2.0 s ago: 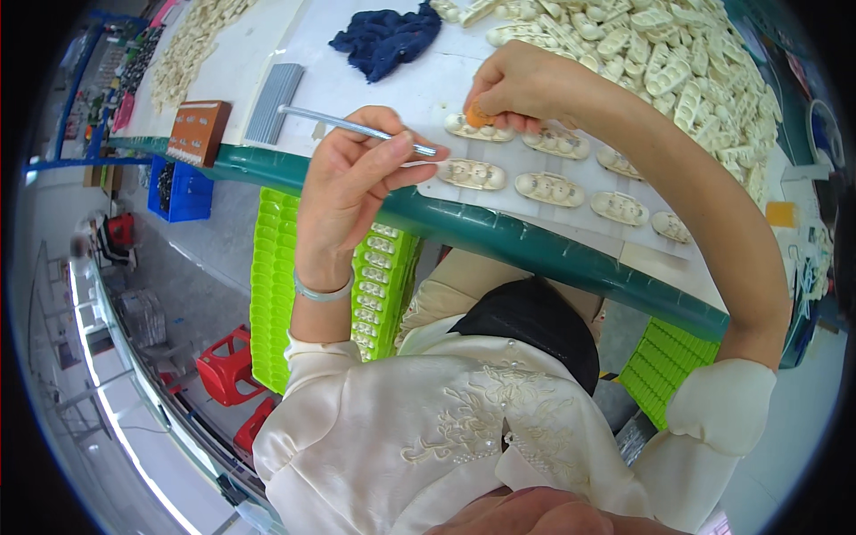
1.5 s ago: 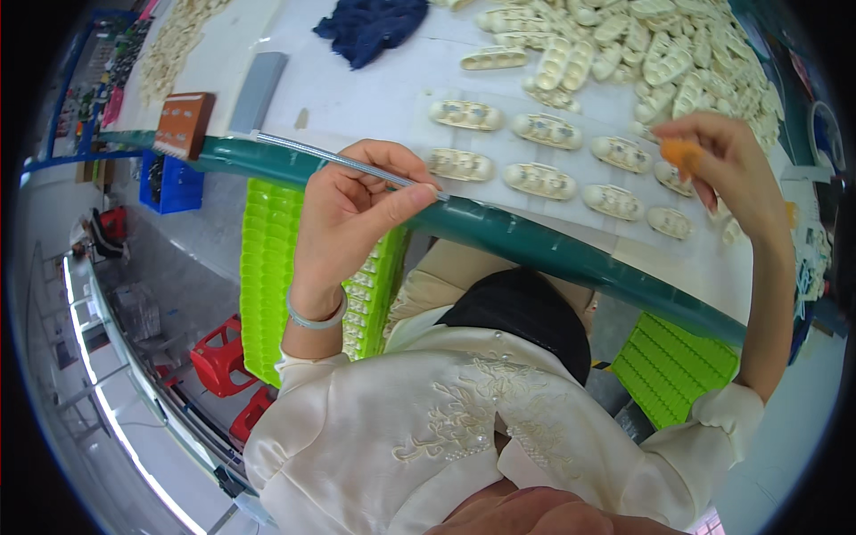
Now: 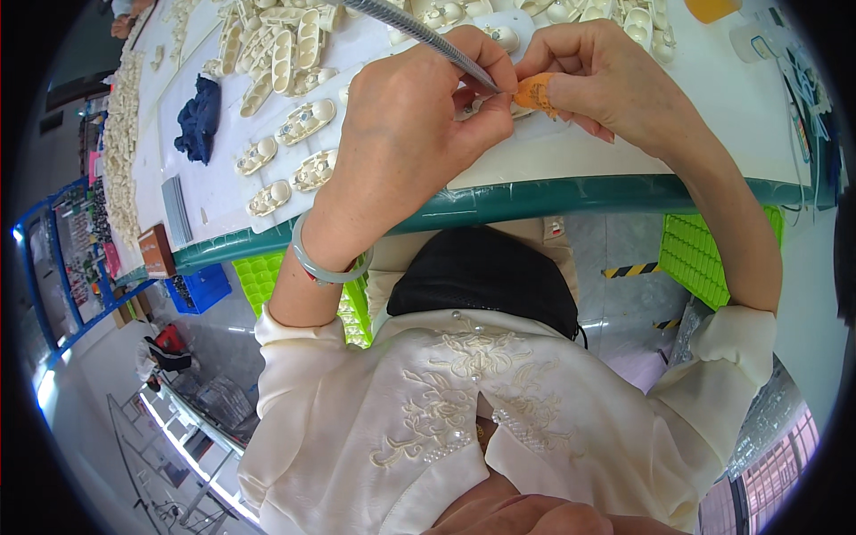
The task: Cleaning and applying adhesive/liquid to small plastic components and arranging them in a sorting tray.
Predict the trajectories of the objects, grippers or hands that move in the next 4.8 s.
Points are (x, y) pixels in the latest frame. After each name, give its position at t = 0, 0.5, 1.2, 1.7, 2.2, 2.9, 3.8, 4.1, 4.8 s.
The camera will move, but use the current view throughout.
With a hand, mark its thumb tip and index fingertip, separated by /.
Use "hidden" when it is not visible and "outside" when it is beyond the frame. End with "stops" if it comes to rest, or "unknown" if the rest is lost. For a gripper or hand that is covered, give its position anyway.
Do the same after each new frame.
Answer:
silver rod of stacked magnets: (423, 35) (387, 54) (368, 65) (316, 60) (301, 95) (324, 84) (227, 109) (255, 151) (264, 142)
left hand: (491, 99)/(486, 84) (464, 101)/(456, 85) (466, 108)/(456, 99) (422, 92)/(417, 78) (391, 127)/(383, 109) (397, 129)/(391, 125) (331, 114)/(319, 94) (365, 153)/(350, 131) (353, 146)/(342, 127)
right hand: (532, 93)/(518, 92) (519, 97)/(527, 87) (527, 83)/(511, 81) (485, 90)/(502, 104) (525, 82)/(511, 86) (539, 80)/(508, 79) (402, 110)/(433, 117) (414, 107)/(443, 108) (415, 113)/(445, 116)

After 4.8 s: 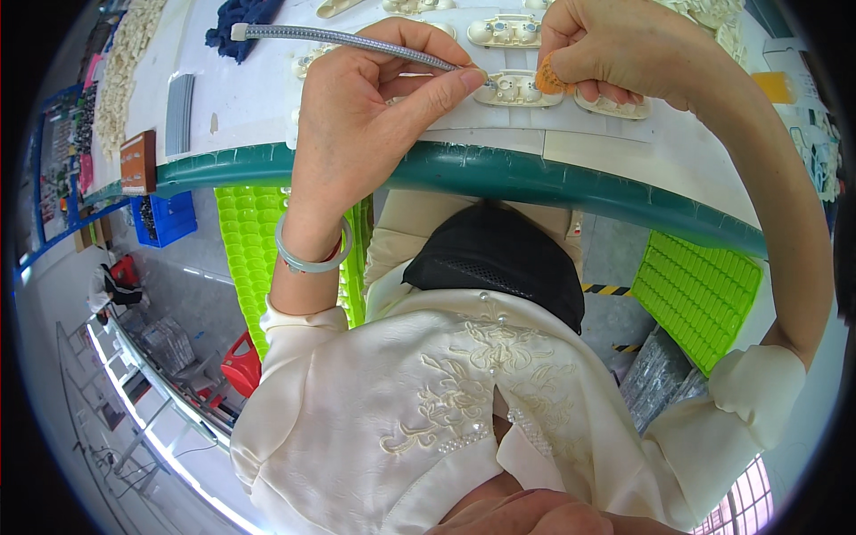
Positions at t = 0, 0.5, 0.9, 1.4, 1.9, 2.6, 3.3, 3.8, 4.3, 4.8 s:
silver rod of stacked magnets: (358, 41) (395, 124) (523, 241) (569, 217) (584, 207) (589, 189) (561, 3) (556, 5) (577, 14) (595, 15)
left hand: (465, 83)/(456, 60) (495, 148)/(491, 124) (535, 179)/(539, 153) (536, 167)/(540, 145) (524, 166)/(533, 146) (518, 162)/(533, 139) (587, 57)/(575, 64) (590, 46)/(582, 62) (601, 62)/(588, 65) (604, 77)/(594, 63)
right hand: (552, 77)/(572, 92) (554, 75)/(587, 89) (572, 83)/(576, 86) (569, 79)/(571, 84) (567, 82)/(568, 90) (597, 83)/(583, 70) (628, 136)/(647, 90) (615, 132)/(628, 94) stops

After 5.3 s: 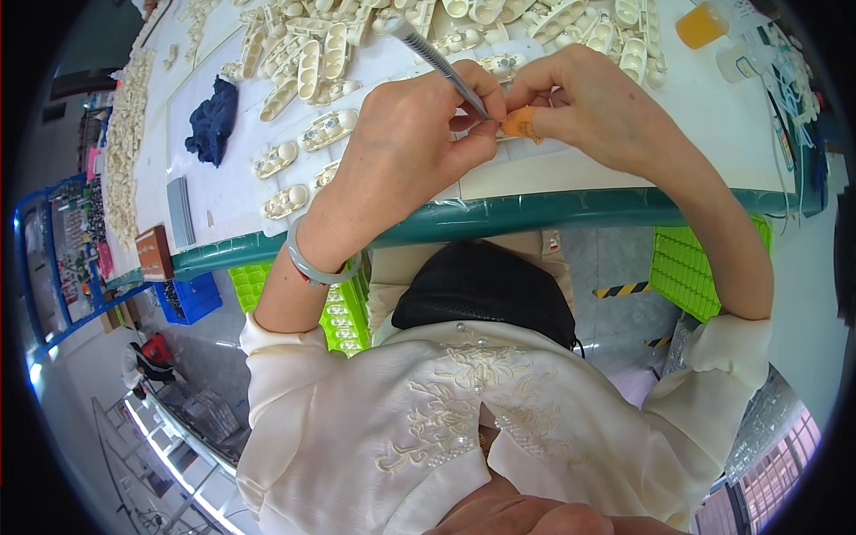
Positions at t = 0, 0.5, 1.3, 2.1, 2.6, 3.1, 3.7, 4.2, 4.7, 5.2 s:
silver rod of stacked magnets: (444, 70) (254, 36) (340, 99) (346, 116) (227, 144) (299, 130) (307, 134) (243, 166) (290, 139) (284, 152)
left hand: (486, 127)/(485, 114) (409, 80)/(407, 60) (402, 149)/(397, 139) (396, 155)/(395, 143) (316, 153)/(305, 131) (349, 164)/(340, 151) (350, 170)/(346, 163) (306, 173)/(294, 157) (330, 176)/(325, 166) (332, 182)/(326, 172)
right hand: (523, 121)/(517, 106) (511, 117)/(518, 120) (536, 112)/(537, 113) (445, 132)/(435, 122) (424, 129)/(433, 131) (434, 132)/(444, 133) (373, 151)/(375, 147) (371, 158)/(380, 153) (375, 158)/(384, 148) (378, 149)/(383, 146)

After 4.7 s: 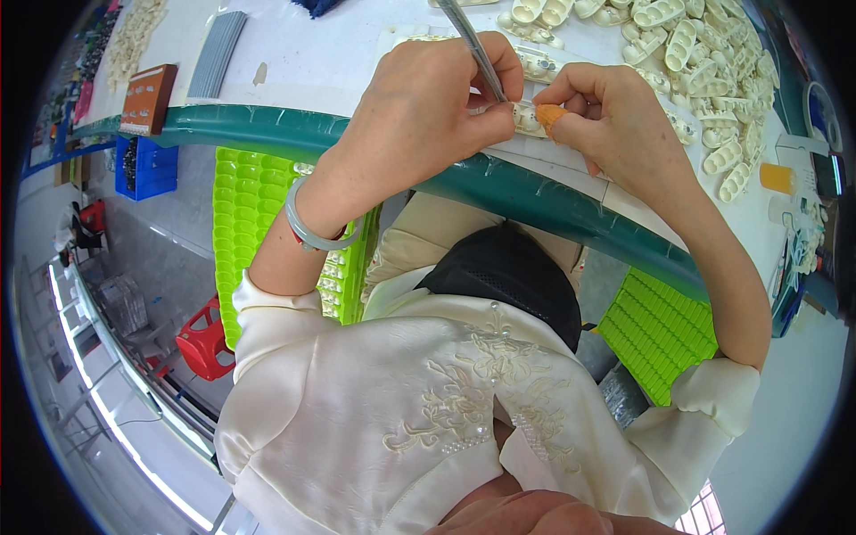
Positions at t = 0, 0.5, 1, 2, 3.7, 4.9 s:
silver rod of stacked magnets: (472, 43) (453, 49) (456, 71) (347, 57) (335, 60) (293, 27)
left hand: (492, 107)/(495, 95) (486, 114)/(492, 101) (485, 116)/(494, 104) (425, 94)/(416, 73) (399, 97)/(392, 91) (319, 1)/outside
right hand: (551, 122)/(552, 117) (559, 117)/(552, 114) (532, 112)/(530, 116) (531, 104)/(534, 108) (460, 95)/(466, 102) (432, 88)/(439, 96)

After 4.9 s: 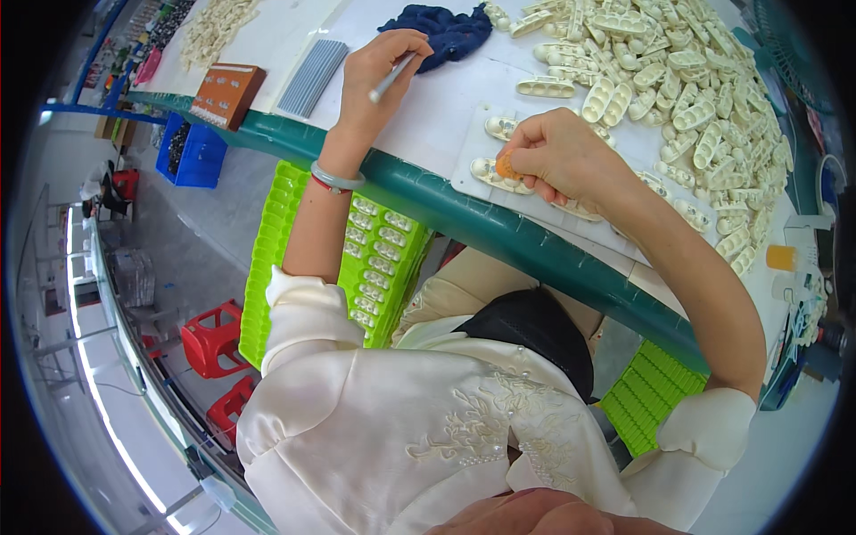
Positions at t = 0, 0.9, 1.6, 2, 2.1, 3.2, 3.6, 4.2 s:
silver rod of stacked magnets: (395, 74) (420, 88) stops
squeeze bottle of amber glue: (782, 257) (782, 257) (782, 257) (783, 248) (782, 253) (773, 246) (736, 190) (557, 139)
left hand: (418, 56)/(426, 48) (506, 132)/(513, 115) (663, 522)/(688, 491) (661, 518)/(650, 483) (700, 464)/(700, 426) (470, 58)/(484, 46) outside outside
right hand: (507, 161)/(511, 168) (620, 246)/(611, 243) (782, 292)/(794, 297) (767, 237)/(787, 250) (768, 237)/(780, 253) (792, 262)/(766, 222) (778, 213)/(747, 171) (554, 172)/(593, 134)

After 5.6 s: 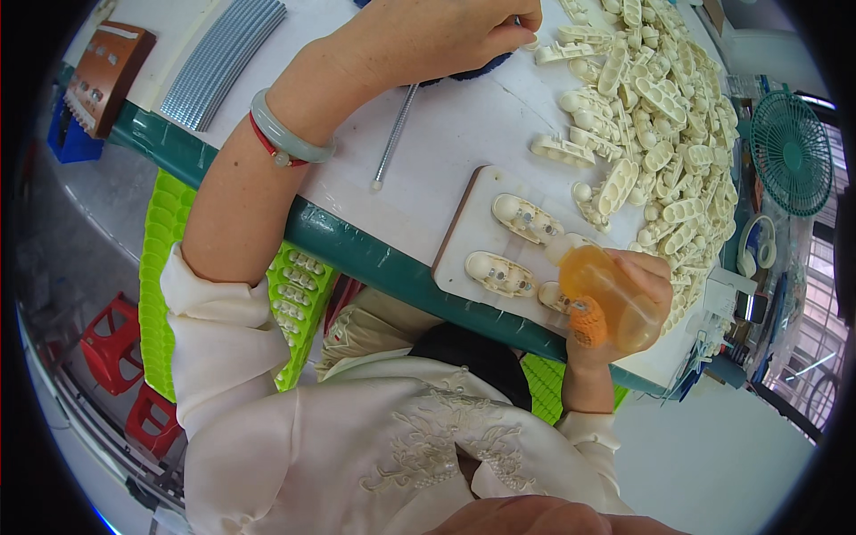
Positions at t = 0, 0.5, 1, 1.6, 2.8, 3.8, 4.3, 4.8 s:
squeeze bottle of amber glue: (606, 296) (602, 298) (612, 319) (607, 321) (626, 339) (631, 344) (653, 355) (648, 350)
left hand: (527, 34)/(518, 25) (524, 35)/(514, 26) (519, 2)/outside (504, 6)/outside (479, 3)/outside (475, 1)/outside outside outside
right hand: (574, 285)/(619, 261) (570, 283)/(611, 264) (561, 315)/(621, 291) (552, 317)/(613, 292) (572, 339)/(627, 314) (582, 337)/(633, 325) (615, 351)/(652, 342) (606, 340)/(644, 328)

